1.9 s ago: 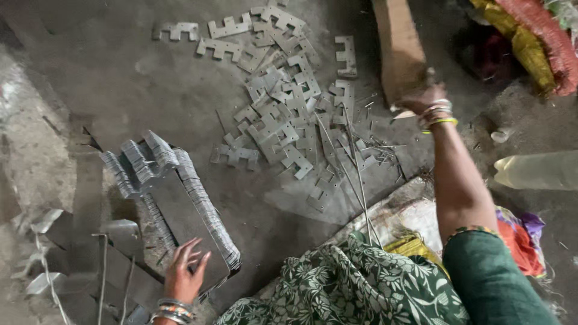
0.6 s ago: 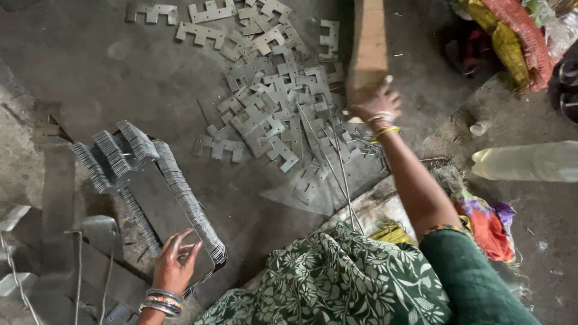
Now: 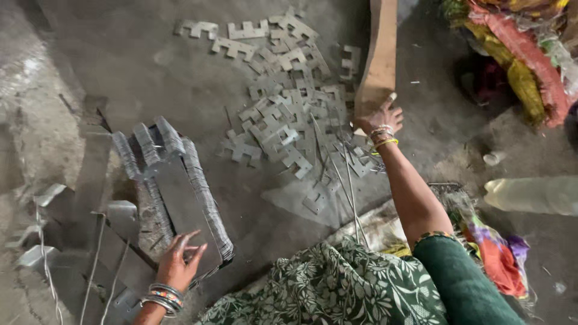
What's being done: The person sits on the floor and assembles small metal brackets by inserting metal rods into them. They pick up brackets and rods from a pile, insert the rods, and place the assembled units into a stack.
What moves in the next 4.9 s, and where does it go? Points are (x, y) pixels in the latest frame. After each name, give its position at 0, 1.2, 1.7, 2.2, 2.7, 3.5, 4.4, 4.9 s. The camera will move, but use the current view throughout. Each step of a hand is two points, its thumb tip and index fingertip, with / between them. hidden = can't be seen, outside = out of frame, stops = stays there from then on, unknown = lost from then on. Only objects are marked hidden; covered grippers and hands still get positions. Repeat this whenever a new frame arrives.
wooden block: (379, 65) (348, 109) stops
U-shaped hooked metal rod: (341, 176) (357, 178) (360, 173) (347, 175) (336, 146) (295, 107) (323, 171) (397, 130)
left hand: (203, 245)/(197, 231) (237, 248)/(233, 231) (236, 246)/(231, 230) (229, 254)/(224, 237) (213, 267)/(208, 254) (209, 263)/(204, 251) (227, 245)/(222, 232) (268, 216)/(265, 201)
right hand: (356, 120)/(399, 91) (383, 205)/(385, 186) (361, 161)/(364, 143) (347, 166)/(351, 143) (336, 154)/(341, 129) (307, 132)/(312, 111) (373, 193)/(369, 175) (404, 174)/(415, 157)

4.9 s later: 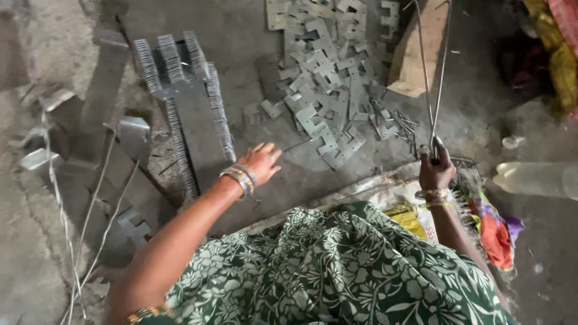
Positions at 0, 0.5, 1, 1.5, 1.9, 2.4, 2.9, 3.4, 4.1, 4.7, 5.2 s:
small bunch of E-shaped metal plates: hidden hidden hidden (302, 118) (303, 135) (321, 148) (294, 164) (266, 159) (263, 159) (268, 169) (276, 164)
left hand: (280, 169)/(278, 153) (324, 141)/(312, 103) (306, 150)/(294, 125) (299, 126)/(289, 100) (310, 132)/(302, 130) (313, 148)/(312, 144) (279, 152)/(286, 145) (261, 155)/(259, 143) (241, 149)/(257, 141) (233, 154)/(267, 146) (244, 146)/(255, 145)
right hand: (422, 149)/(436, 134) (375, 133)/(386, 113) (382, 127)/(382, 109) (369, 145)/(357, 134) (350, 143)/(345, 132) (333, 150)/(330, 135) (319, 152)/(306, 142) (296, 125)/(305, 98) (292, 146)/(300, 120) (300, 130)/(279, 122) (303, 133)/(317, 109)

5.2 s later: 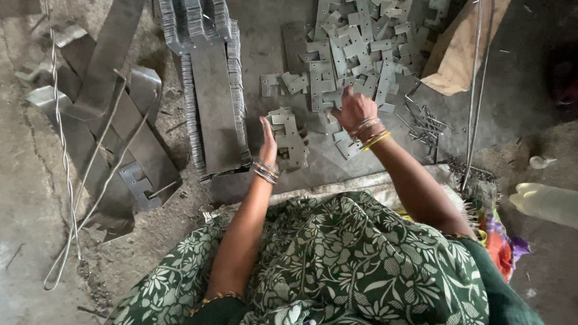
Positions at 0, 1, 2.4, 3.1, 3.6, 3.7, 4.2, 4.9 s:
small bunch of E-shaped metal plates: (288, 140) (298, 138) (294, 164) (287, 160) (285, 158) (284, 158) (291, 161) (294, 162)
left hand: (258, 116)/(269, 116) (289, 123)/(304, 123) (287, 159)/(295, 154) (282, 151)/(291, 153) (274, 145)/(278, 143) (276, 147)/(279, 144) (269, 136)/(280, 136) (278, 143)/(288, 142)
right hand: (322, 112)/(342, 89) (355, 143)/(344, 131) (389, 69)/(402, 51) (362, 94)/(379, 77) (352, 100)/(364, 87) (365, 90)/(380, 74) (340, 119)/(340, 96) (334, 123)/(336, 103)

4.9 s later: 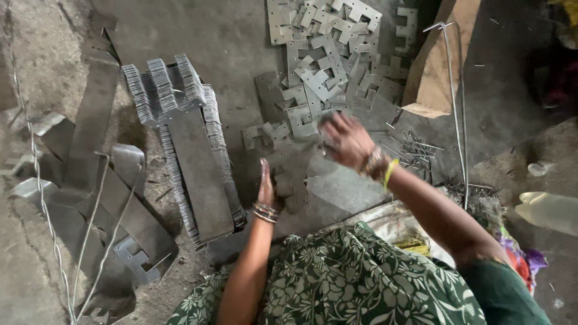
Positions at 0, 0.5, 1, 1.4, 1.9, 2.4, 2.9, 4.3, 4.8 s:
small bunch of E-shaped metal plates: (289, 179) (286, 180) (283, 170) (283, 179) (274, 172) (286, 168) (289, 164) (288, 164) (286, 171)
left hand: (269, 163)/(280, 159) (265, 165)/(280, 160) (261, 163)/(281, 160) (250, 163)/(243, 155) (254, 161)/(265, 157) (263, 148)/(269, 145) (263, 150)/(288, 147) (276, 154)/(285, 143) (258, 155)/(282, 153)
right hand: (318, 137)/(317, 118) (313, 98)/(316, 76) (309, 106)/(321, 88) (320, 110)/(316, 96) (299, 130)/(306, 116) (340, 109)/(357, 90) (333, 122)/(343, 107) (324, 124)/(332, 105) (338, 133)/(345, 115)

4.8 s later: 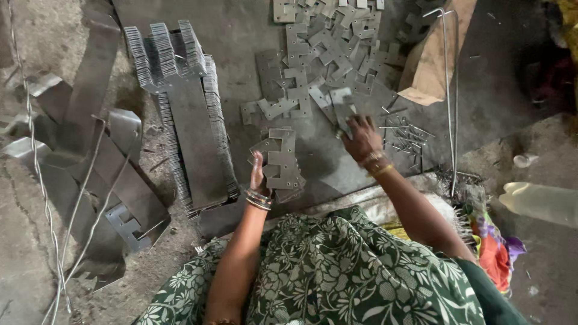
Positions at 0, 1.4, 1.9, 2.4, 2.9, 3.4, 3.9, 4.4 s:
small bunch of E-shaped metal plates: (281, 163) (280, 159) (283, 155) (295, 147) (314, 158) (287, 149) (286, 143) (288, 144)
left hand: (253, 146)/(278, 146) (255, 146)/(277, 141) (258, 138)/(279, 135) (307, 150)/(308, 141) (306, 169)/(307, 143) (229, 102)/(236, 56) (237, 114)/(196, 42) (243, 119)/(191, 48)
right hand: (334, 128)/(343, 111) (350, 114)/(347, 102) (315, 142)/(313, 131) (339, 155)/(351, 123) (313, 166)/(313, 139) (314, 157)/(304, 138) (311, 152)/(304, 133) (312, 153)/(307, 134)

